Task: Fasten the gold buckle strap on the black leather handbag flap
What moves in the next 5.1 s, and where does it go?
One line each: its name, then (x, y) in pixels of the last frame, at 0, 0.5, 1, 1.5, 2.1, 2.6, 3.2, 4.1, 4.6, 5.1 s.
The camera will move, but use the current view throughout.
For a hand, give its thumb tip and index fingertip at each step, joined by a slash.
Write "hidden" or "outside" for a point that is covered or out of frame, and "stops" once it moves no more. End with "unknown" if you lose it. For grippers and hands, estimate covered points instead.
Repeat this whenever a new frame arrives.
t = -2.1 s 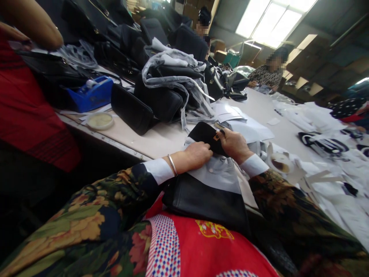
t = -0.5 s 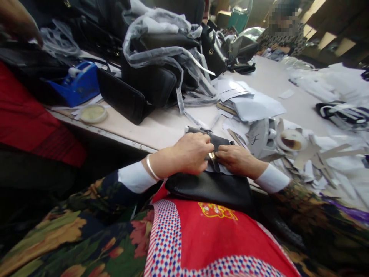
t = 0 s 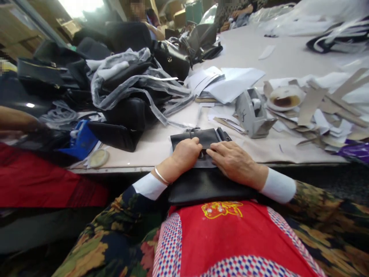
black leather handbag with gold buckle: (206, 169) (211, 170) (212, 170) stops
left hand: (196, 150)/(198, 152) (197, 146)/(199, 144) (204, 149)/(205, 148) (205, 149)/(205, 148) (203, 148)/(204, 148) (204, 147)/(205, 148) (207, 151)/(208, 152) (205, 150)/(208, 150) (206, 151)/(207, 151) (202, 153)/(203, 150)
right hand: (212, 159)/(208, 154) (225, 156)/(229, 144) (226, 155)/(224, 149) (236, 156)/(230, 141) (217, 166)/(211, 158) (218, 162)/(217, 163) (220, 163)/(219, 166) (222, 164)/(221, 167) stops

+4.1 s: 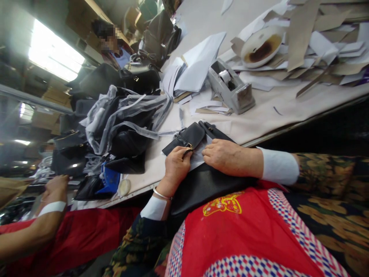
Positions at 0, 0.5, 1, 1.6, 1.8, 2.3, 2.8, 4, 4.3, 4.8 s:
left hand: (190, 152)/(193, 151) (192, 153)/(194, 152) (189, 156)/(191, 151) (191, 158)/(194, 150) (191, 158)/(194, 150) (192, 158)/(194, 150) (194, 155)/(194, 150) (193, 160)/(195, 151) (194, 162)/(197, 153) (193, 157)/(195, 151)

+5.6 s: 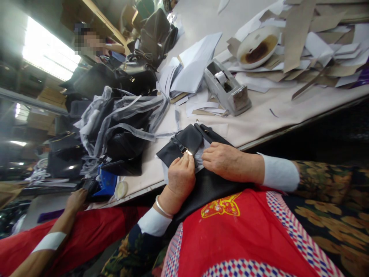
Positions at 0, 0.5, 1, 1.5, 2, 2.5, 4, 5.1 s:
black leather handbag with gold buckle: (204, 171) (203, 170) (203, 171) (203, 170) (203, 171) (202, 170) (202, 169) (196, 175)
left hand: (190, 165)/(194, 155) (188, 163)/(191, 154) (190, 164)/(193, 155) (188, 162)/(192, 154) (186, 157)/(188, 154) (183, 154)/(184, 161) (189, 163)/(195, 156) (168, 171)/(171, 169)
right hand: (205, 166)/(210, 169) (206, 167)/(209, 169) (205, 166)/(209, 168) (206, 166)/(210, 169) (206, 166)/(210, 168) (205, 165)/(210, 168) (206, 165)/(210, 168) (201, 157)/(203, 144)

